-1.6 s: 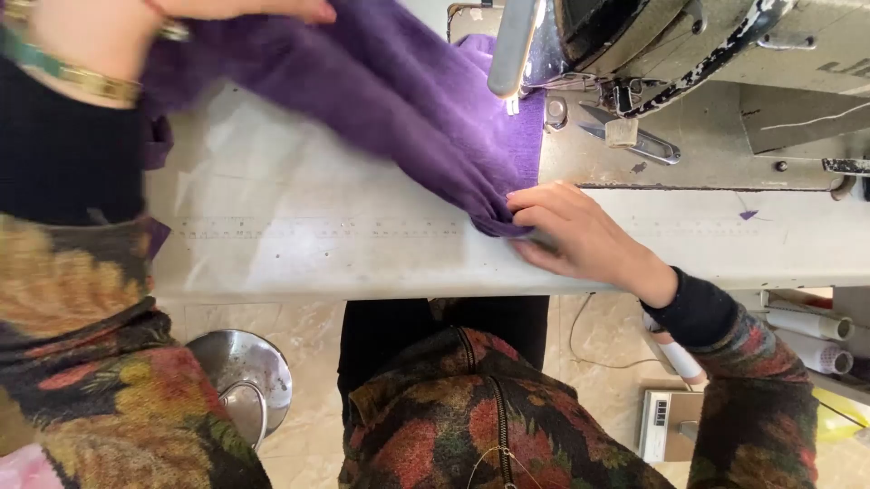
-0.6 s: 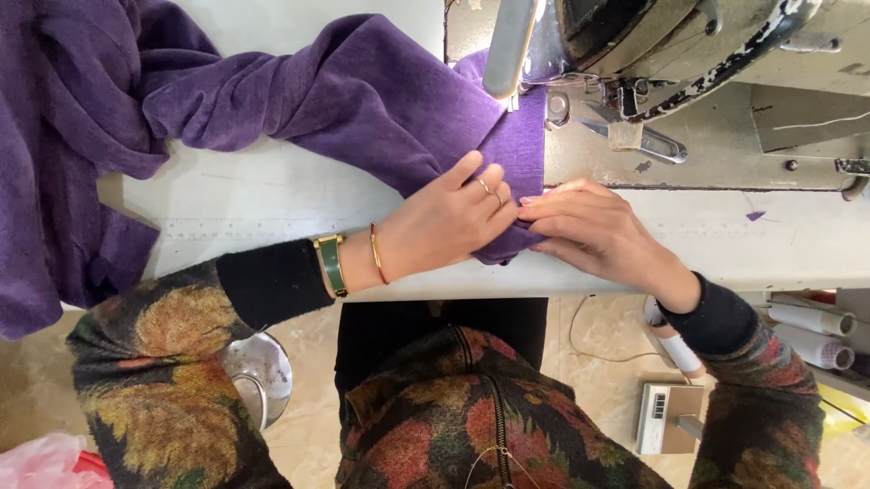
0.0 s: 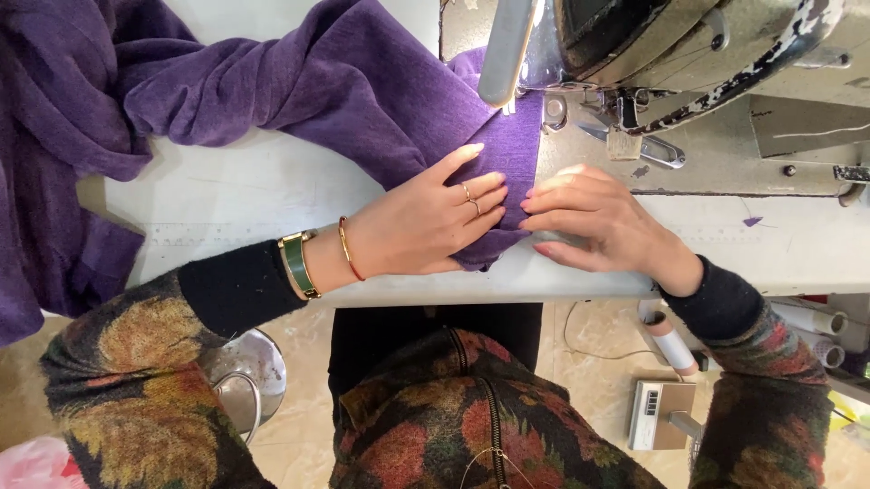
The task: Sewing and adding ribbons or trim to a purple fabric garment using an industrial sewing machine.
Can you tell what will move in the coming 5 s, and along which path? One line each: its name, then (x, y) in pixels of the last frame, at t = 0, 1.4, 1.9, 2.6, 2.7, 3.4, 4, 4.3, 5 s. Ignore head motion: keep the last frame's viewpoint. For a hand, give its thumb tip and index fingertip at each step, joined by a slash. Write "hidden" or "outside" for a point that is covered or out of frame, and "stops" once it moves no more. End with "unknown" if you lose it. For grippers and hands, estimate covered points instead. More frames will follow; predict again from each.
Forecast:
left hand: (466, 268)/(501, 206) (502, 284)/(514, 216) (500, 278)/(511, 222) (501, 279)/(498, 226) (501, 278)/(499, 224) (501, 271)/(501, 217) (500, 260)/(501, 207) (499, 255)/(500, 202) (504, 248)/(501, 197)
right hand: (533, 246)/(524, 229) (526, 180)/(541, 131) (533, 190)/(537, 128) (529, 201)/(537, 166) (531, 197)/(536, 165) (533, 199)/(540, 177) (531, 195)/(534, 171) (537, 197)/(537, 171) (536, 225)/(537, 182)

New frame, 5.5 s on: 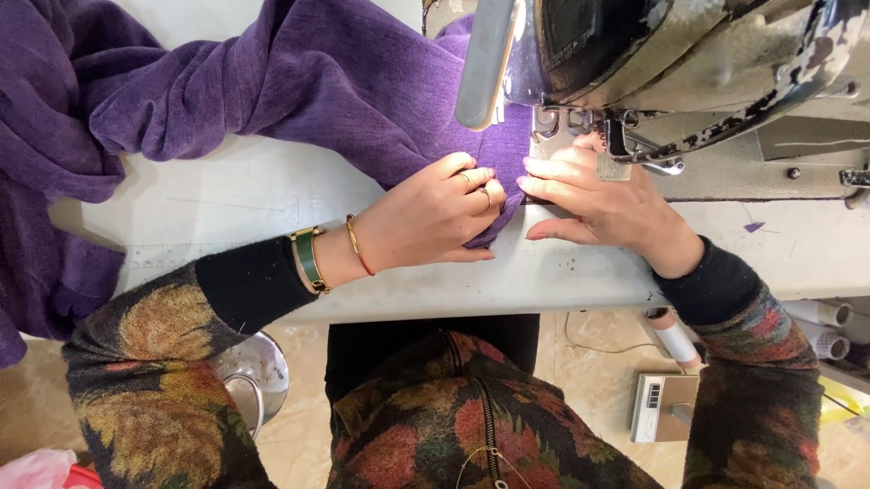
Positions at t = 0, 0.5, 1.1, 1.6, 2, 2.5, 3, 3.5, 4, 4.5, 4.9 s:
purple fabric garment: (258, 84) (257, 81) (255, 78) (248, 74) (238, 74) (225, 87) (228, 115) (264, 128) (267, 132) (265, 126) (259, 104)
left hand: (492, 258)/(493, 205) (493, 252)/(495, 201) (492, 243)/(496, 192) (493, 237)/(496, 184) (491, 244)/(494, 185) (325, 113)/(332, 86) unknown
right hand: (529, 241)/(530, 194) (525, 235)/(525, 187) (526, 228)/(531, 186) (522, 217)/(527, 179) (519, 210)/(520, 170) (498, 238)/(503, 217) (511, 241)/(508, 234) (514, 244)/(524, 239) (512, 264)/(518, 257) (553, 161)/(551, 153) (562, 100)/(579, 113)

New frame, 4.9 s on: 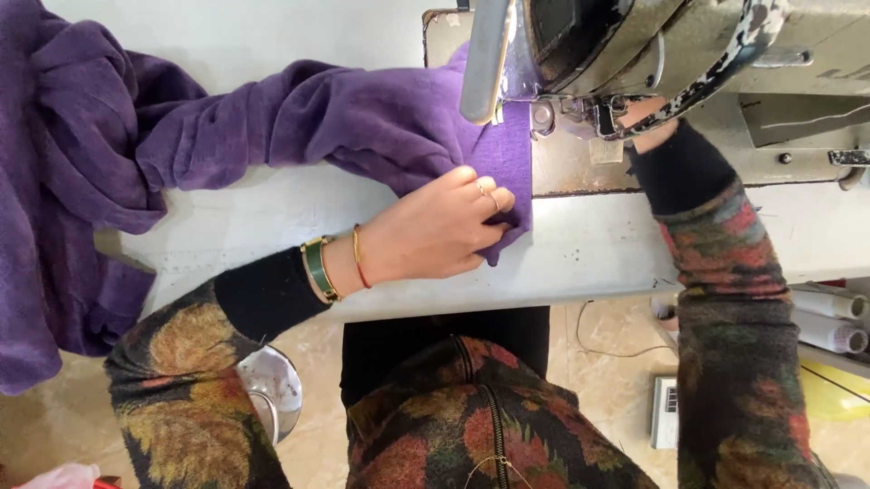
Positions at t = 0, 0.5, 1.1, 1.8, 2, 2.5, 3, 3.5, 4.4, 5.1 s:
purple fabric garment: (279, 120) (284, 123) (295, 134) (292, 144) (290, 143) (279, 142) stops
left hand: (479, 252)/(494, 227) (496, 240)/(488, 226) (480, 201)/(478, 203) (481, 178)/(436, 156) (504, 292)/(498, 208) (497, 266)/(498, 229) (506, 272)/(506, 229) (496, 255)/(494, 233) (514, 262)/(504, 232) (513, 260)/(506, 228)
right hand: (556, 104)/(573, 114) (518, 242)/(506, 223) (530, 251)/(525, 241) (532, 283)/(517, 271) (535, 297)/(515, 276) (535, 179)/(525, 150) (518, 189)/(525, 157) (513, 208)/(522, 121) (520, 203)/(532, 137) (521, 202)/(522, 136)

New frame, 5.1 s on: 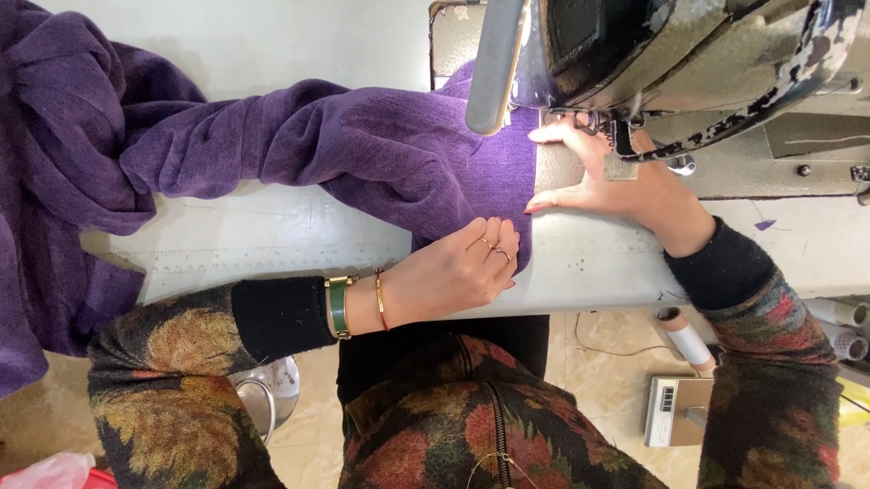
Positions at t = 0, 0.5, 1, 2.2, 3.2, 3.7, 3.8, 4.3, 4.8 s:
left hand: (517, 270)/(511, 237) (516, 271)/(512, 238) (514, 271)/(513, 238) (508, 267)/(507, 254) (511, 281)/(505, 211) (517, 261)/(485, 234) (517, 261)/(482, 237) (515, 260)/(476, 246) (513, 282)/(495, 231)
right hand: (527, 208)/(531, 138) (523, 218)/(531, 176) (527, 218)/(539, 181) (524, 214)/(534, 188) (522, 225)/(536, 179) (535, 181)/(541, 177) (565, 147)/(567, 149) (550, 189)/(537, 189) (544, 206)/(529, 175)

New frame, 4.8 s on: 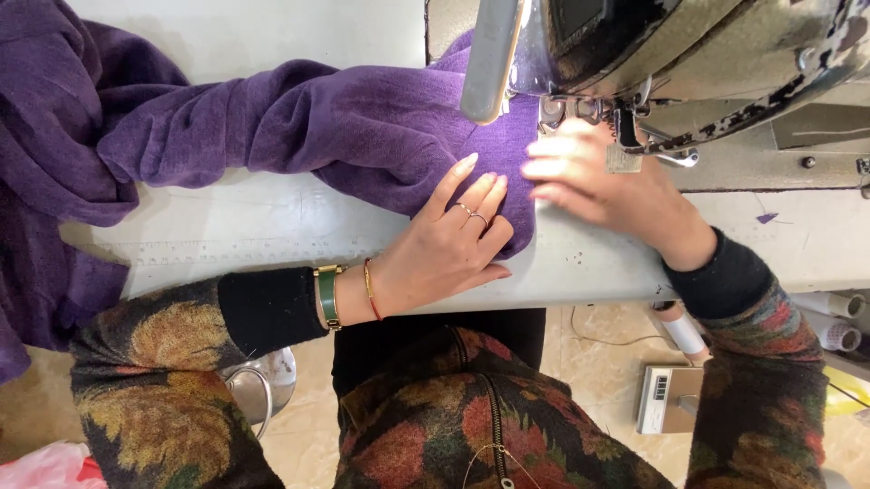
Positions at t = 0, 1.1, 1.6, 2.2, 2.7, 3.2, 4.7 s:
left hand: (509, 275)/(492, 224) (514, 250)/(503, 206) (513, 246)/(506, 197) (512, 239)/(506, 186) (511, 236)/(508, 214) (505, 251)/(501, 181) (497, 229)/(495, 163)
right hand: (543, 198)/(527, 166) (521, 211)/(530, 177) (526, 202)/(527, 167) (530, 212)/(533, 177) (520, 205)/(520, 165) (522, 195)/(517, 164) (519, 219)/(514, 174)

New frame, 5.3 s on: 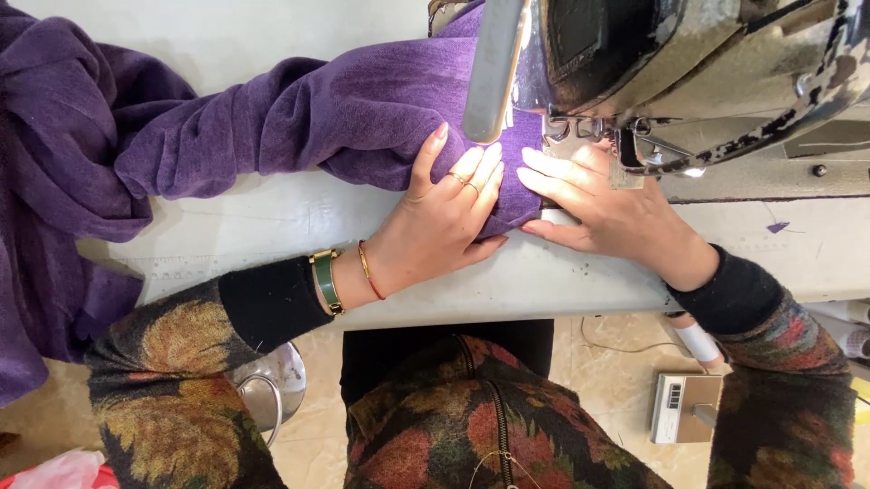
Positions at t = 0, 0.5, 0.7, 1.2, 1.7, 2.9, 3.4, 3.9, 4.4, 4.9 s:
purple fabric garment: (270, 120) (271, 111) (271, 107) (269, 105) (266, 105) (265, 94) (265, 104) stops
left hand: (506, 234)/(503, 167) (504, 224)/(501, 155) (505, 220)/(502, 150) (506, 221)/(493, 169) (505, 219)/(489, 168) (506, 193)/(481, 175) (511, 231)/(492, 170) (503, 219)/(502, 165) (506, 221)/(504, 160) (505, 216)/(500, 152)
right hand: (527, 227)/(530, 181) (528, 214)/(525, 168) (531, 217)/(525, 166) (529, 223)/(519, 167) (519, 231)/(535, 186) (514, 222)/(516, 155) (520, 220)/(512, 199) (529, 210)/(528, 201) (527, 205)/(525, 196) (525, 200)/(524, 186)

